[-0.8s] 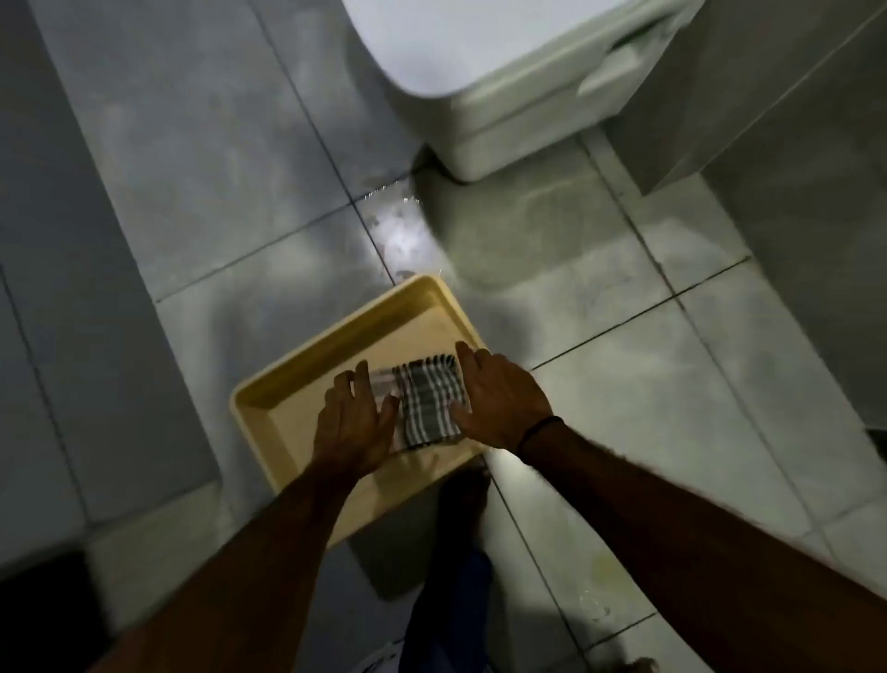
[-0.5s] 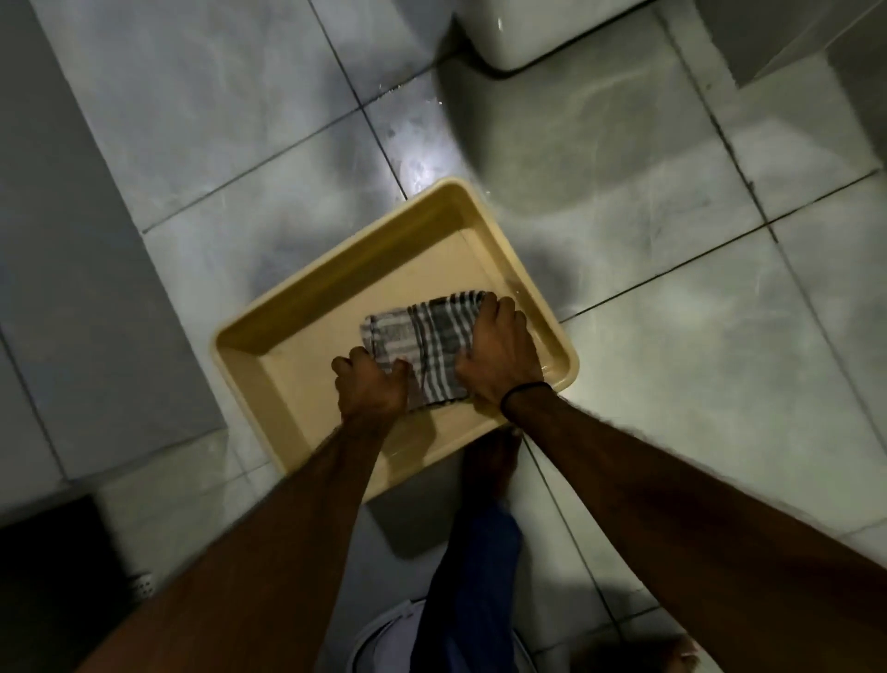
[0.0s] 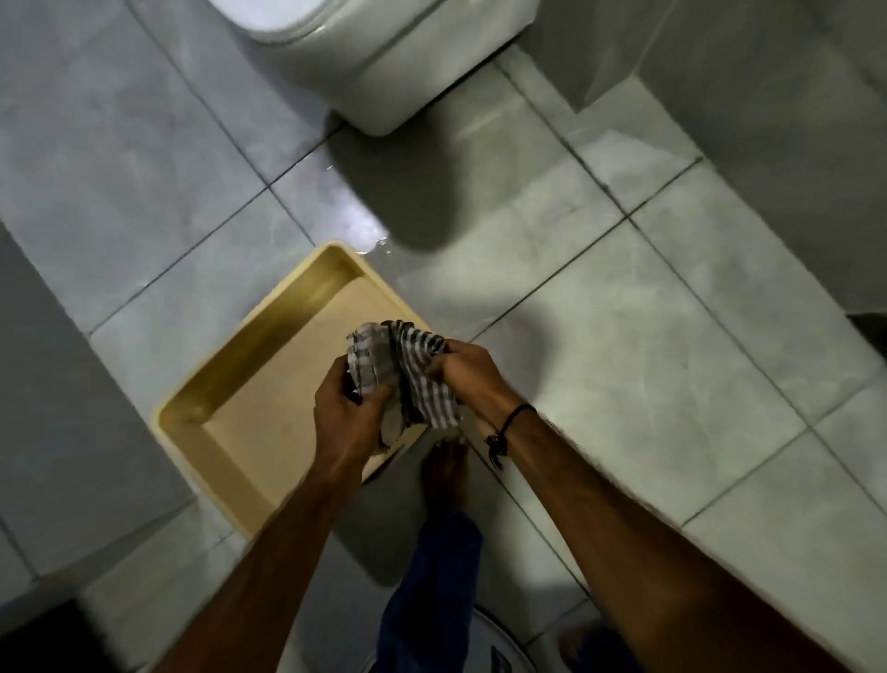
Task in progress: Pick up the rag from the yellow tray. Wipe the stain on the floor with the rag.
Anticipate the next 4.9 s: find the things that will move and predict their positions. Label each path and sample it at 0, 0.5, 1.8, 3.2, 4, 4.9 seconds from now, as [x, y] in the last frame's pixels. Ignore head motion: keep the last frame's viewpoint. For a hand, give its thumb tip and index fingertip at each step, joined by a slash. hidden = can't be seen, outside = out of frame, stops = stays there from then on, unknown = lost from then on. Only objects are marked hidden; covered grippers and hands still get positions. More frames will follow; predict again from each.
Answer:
black and white checkered rag: [399, 372] [654, 458] [646, 500] [608, 502] [641, 536] [599, 526]
left hand: [392, 382]/[379, 355] [625, 438]/[633, 429] [544, 489]/[552, 433] [532, 492]/[553, 436] stops
right hand: [427, 365]/[423, 362] [656, 449]/[653, 440] [608, 493]/[641, 477] [578, 515]/[595, 485] [603, 528]/[634, 513] [579, 545]/[591, 513]

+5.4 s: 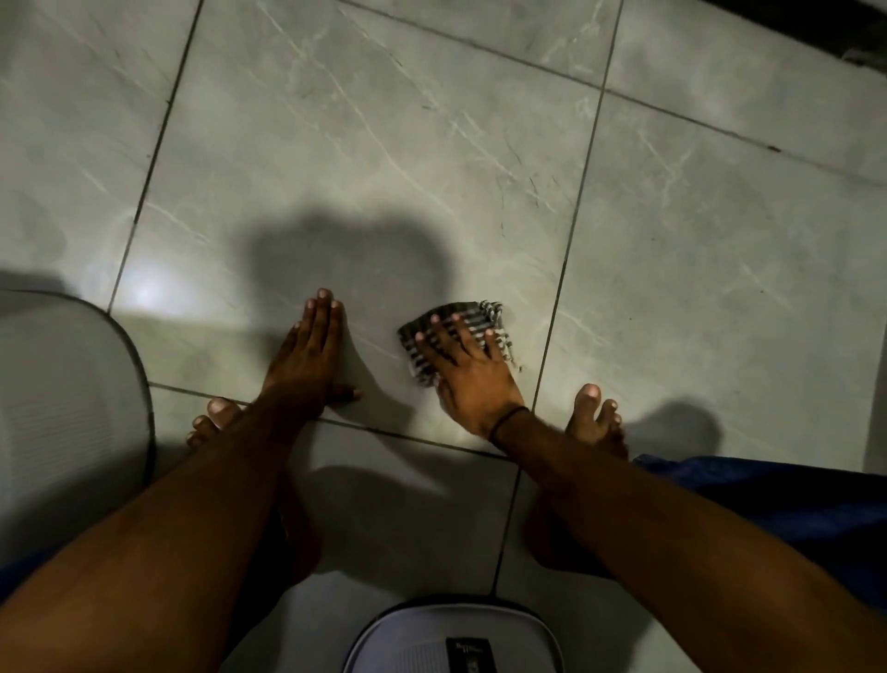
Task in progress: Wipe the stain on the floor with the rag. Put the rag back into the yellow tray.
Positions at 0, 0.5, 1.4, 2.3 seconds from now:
black and white checkered rag: [455, 339] [459, 345] [458, 319] outside
left hand: [361, 395]/[331, 303] [361, 389]/[332, 302] [404, 322]/[394, 303] outside
right hand: [441, 379]/[423, 335] [438, 355]/[447, 335] [498, 285]/[499, 300] unknown

